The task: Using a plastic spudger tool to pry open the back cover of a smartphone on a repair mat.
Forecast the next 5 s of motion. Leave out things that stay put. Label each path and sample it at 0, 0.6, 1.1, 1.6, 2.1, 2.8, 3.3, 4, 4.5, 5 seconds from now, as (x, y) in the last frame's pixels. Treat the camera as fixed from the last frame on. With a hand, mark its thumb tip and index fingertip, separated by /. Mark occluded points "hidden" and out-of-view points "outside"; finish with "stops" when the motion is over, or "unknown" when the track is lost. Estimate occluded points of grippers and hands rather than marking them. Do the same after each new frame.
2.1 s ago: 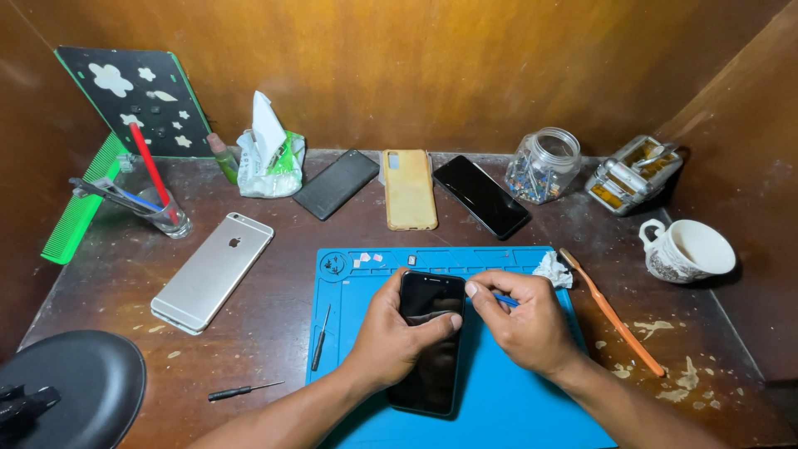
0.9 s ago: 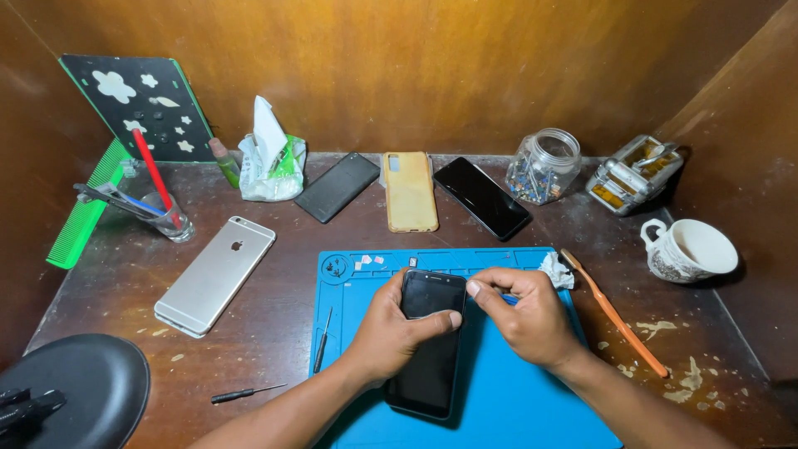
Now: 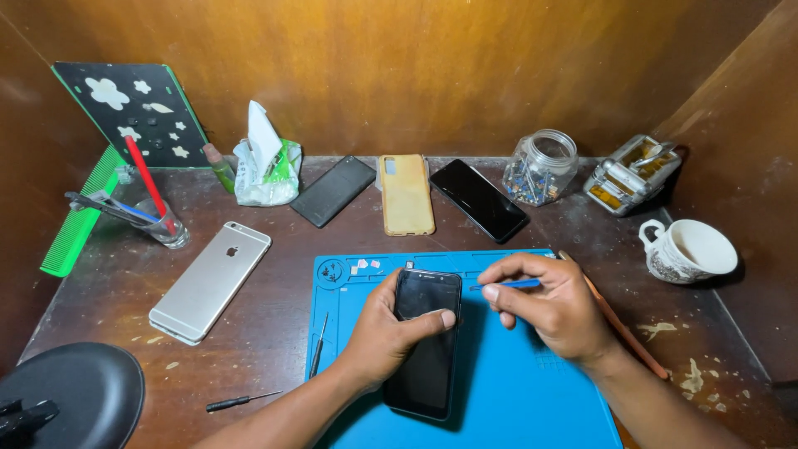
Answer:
blue plastic spudger: (509, 284) (494, 279) (503, 270) (498, 273) (494, 277) (496, 283) (503, 275) (507, 268) (486, 266) (482, 275)
left hand: (454, 315)/(441, 286) (458, 321)/(442, 290) (457, 319)/(446, 284) (456, 316)/(442, 284) (457, 318)/(440, 281) (462, 321)/(443, 286) (464, 321)/(446, 283) (435, 294)/(434, 279) stops
right hand: (486, 289)/(481, 284) (482, 283)/(472, 280) (494, 274)/(482, 272) (483, 279)/(476, 272) (473, 280)/(467, 277) (472, 285)/(467, 281) (471, 280)/(468, 279) (479, 271)/(463, 259) (473, 266)/(472, 266) (465, 275)/(467, 275)

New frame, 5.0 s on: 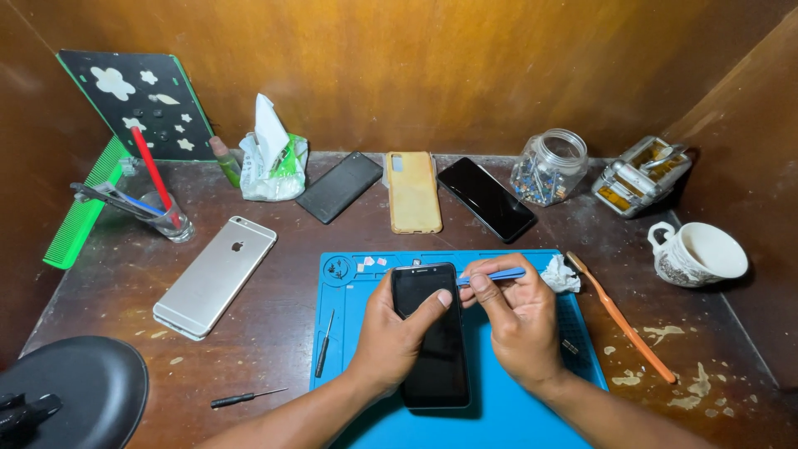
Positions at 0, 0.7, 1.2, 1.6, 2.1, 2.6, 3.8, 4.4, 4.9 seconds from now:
black smartphone: (430, 337) (426, 333) (417, 325) (409, 318) (405, 309) (398, 301) (449, 303) (446, 330) (437, 328)
blue plastic spudger: (491, 276) (485, 286) (479, 303) (476, 315) (479, 313) (478, 322) (534, 290) (513, 323) (514, 272)
left hand: (446, 291)/(439, 276) (438, 287)/(431, 275) (427, 276)/(420, 270) (415, 268)/(404, 261) (408, 262)/(398, 253) (394, 253)/(388, 245) (428, 267)/(405, 277) (476, 361)/(438, 314) (466, 345)/(431, 308)
right hand: (474, 276)/(476, 275) (465, 287)/(465, 286) (457, 304)/(460, 303) (454, 319)/(454, 318) (450, 320)/(453, 318) (447, 329)/(447, 327) (507, 308)/(509, 303) (493, 328)/(496, 325) (487, 295)/(482, 269)

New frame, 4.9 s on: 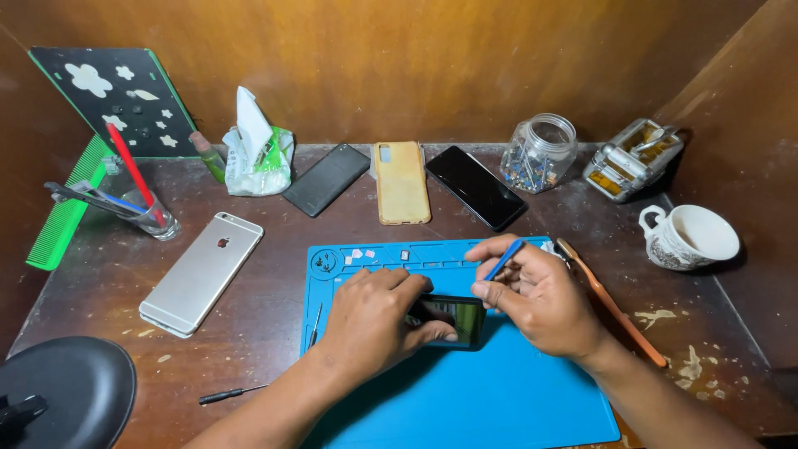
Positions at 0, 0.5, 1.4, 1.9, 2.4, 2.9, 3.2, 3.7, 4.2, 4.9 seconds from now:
blue plastic spudger: (501, 262) (493, 259) (500, 252) (457, 275) (445, 282) (437, 285) (449, 289) (486, 284) (509, 286) (511, 281)
left hand: (455, 336)/(420, 300) (433, 319)/(423, 279) (427, 323)/(427, 290) (436, 325)/(437, 295) (438, 322)/(428, 298) (445, 323)/(428, 306) (442, 320)/(427, 306) stops
right hand: (475, 286)/(469, 260) (464, 281)/(471, 242) (482, 259)/(468, 241) (445, 285)/(439, 274) (435, 291)/(434, 283) (437, 293)/(428, 289) (447, 295)/(441, 293) (481, 291)/(474, 291) (500, 293)/(490, 289) (498, 285)/(487, 283)

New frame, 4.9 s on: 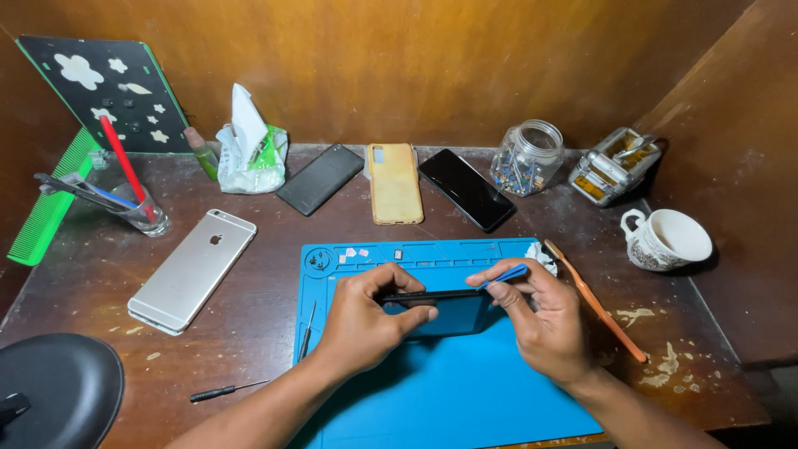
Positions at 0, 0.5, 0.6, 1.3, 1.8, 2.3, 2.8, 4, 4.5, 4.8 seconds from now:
black smartphone: (426, 312) (427, 314) (426, 314) (429, 315) (422, 304) (411, 287) (403, 322) (409, 355) (404, 357) (401, 357)
blue plastic spudger: (504, 277) (467, 289) (457, 290) (474, 270) (498, 258) (481, 275) (467, 295) (489, 300) (482, 302) (485, 308)
left hand: (435, 311)/(423, 302) (435, 314)/(422, 302) (435, 315)/(419, 301) (439, 318)/(431, 297) (427, 295)/(421, 279) (404, 266)/(395, 260) (420, 284)/(409, 279) (445, 322)/(430, 314) (445, 329)/(428, 321) (443, 333)/(424, 321)
right hand: (491, 281)/(481, 279) (460, 294)/(449, 290) (448, 295)/(442, 291) (468, 274)/(459, 276) (488, 261)/(480, 259) (472, 280)/(468, 286) (455, 295)/(457, 289) (453, 297)/(441, 289) (456, 306)/(444, 306) (459, 308)/(455, 314)

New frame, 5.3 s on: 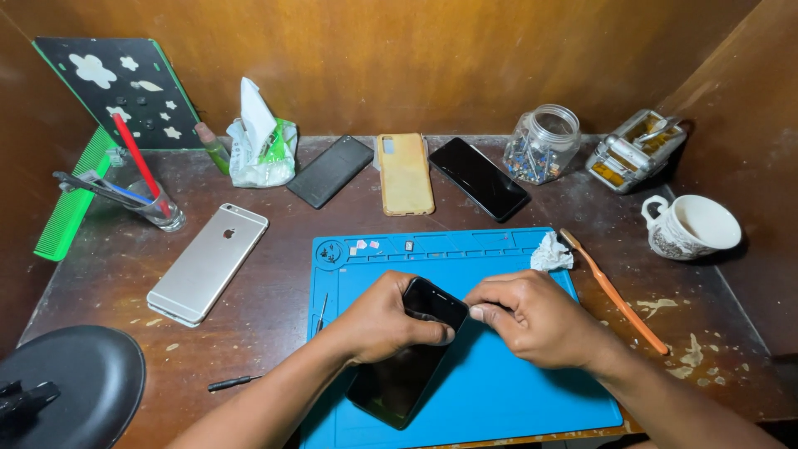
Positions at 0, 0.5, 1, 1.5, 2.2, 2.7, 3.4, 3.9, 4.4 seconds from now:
black smartphone: (408, 353) (410, 358) (411, 362) (406, 361) (410, 369) (432, 323) (459, 266) (389, 249) (395, 247)
left hand: (453, 335)/(442, 324) (456, 348)/(447, 333) (456, 353)/(441, 336) (445, 357)/(423, 331) (449, 372)/(426, 344) (451, 329)/(436, 268) (469, 307)/(485, 287) (391, 234)/(399, 200) (396, 235)/(394, 212)
right hand: (472, 307)/(467, 314) (476, 312)/(471, 320) (474, 318)/(471, 320) (475, 318)/(490, 328) (459, 309)/(478, 323) (470, 280)/(465, 287) (537, 241)/(531, 262) (479, 281)/(455, 279) (465, 287)/(445, 290)

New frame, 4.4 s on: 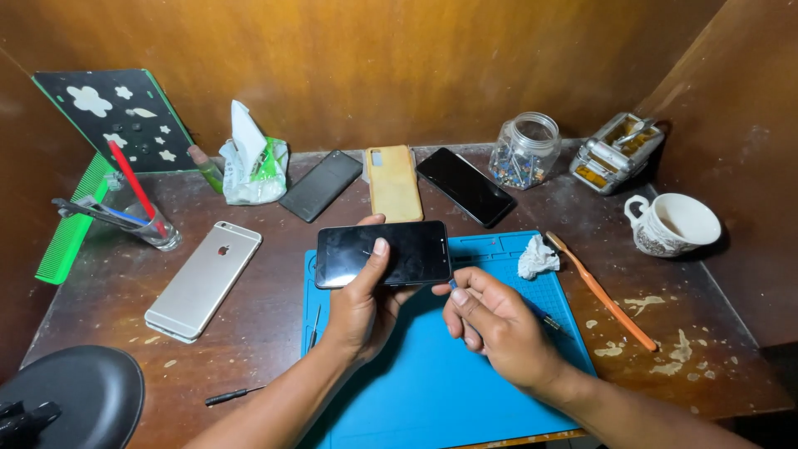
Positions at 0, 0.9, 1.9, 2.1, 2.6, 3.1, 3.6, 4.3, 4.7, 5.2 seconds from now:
black smartphone: (384, 254) (386, 258) (373, 257) (393, 260) (446, 260) (431, 307) (421, 310) (424, 309) (429, 318) (431, 321)
blue plastic spudger: (454, 286) (454, 288) hidden hidden hidden (512, 270) (491, 312) (490, 314) (477, 317) (502, 299)
left hand: (384, 243)/(382, 221) (387, 249)/(382, 225) (381, 243)/(370, 213) (394, 251)/(392, 219) (499, 375)/(478, 342) (466, 328)/(422, 269) (461, 324)/(405, 287) (459, 325)/(407, 282) (460, 330)/(404, 293) (461, 329)/(403, 301)
right hand: (453, 291)/(435, 294) (455, 291)/(441, 297) (461, 280)/(448, 275) (454, 277)/(459, 289) (501, 256)/(514, 286) (523, 278)/(507, 277) (483, 314)/(469, 310) (472, 318)/(455, 303) (478, 319)/(458, 307) (476, 327)/(460, 327)

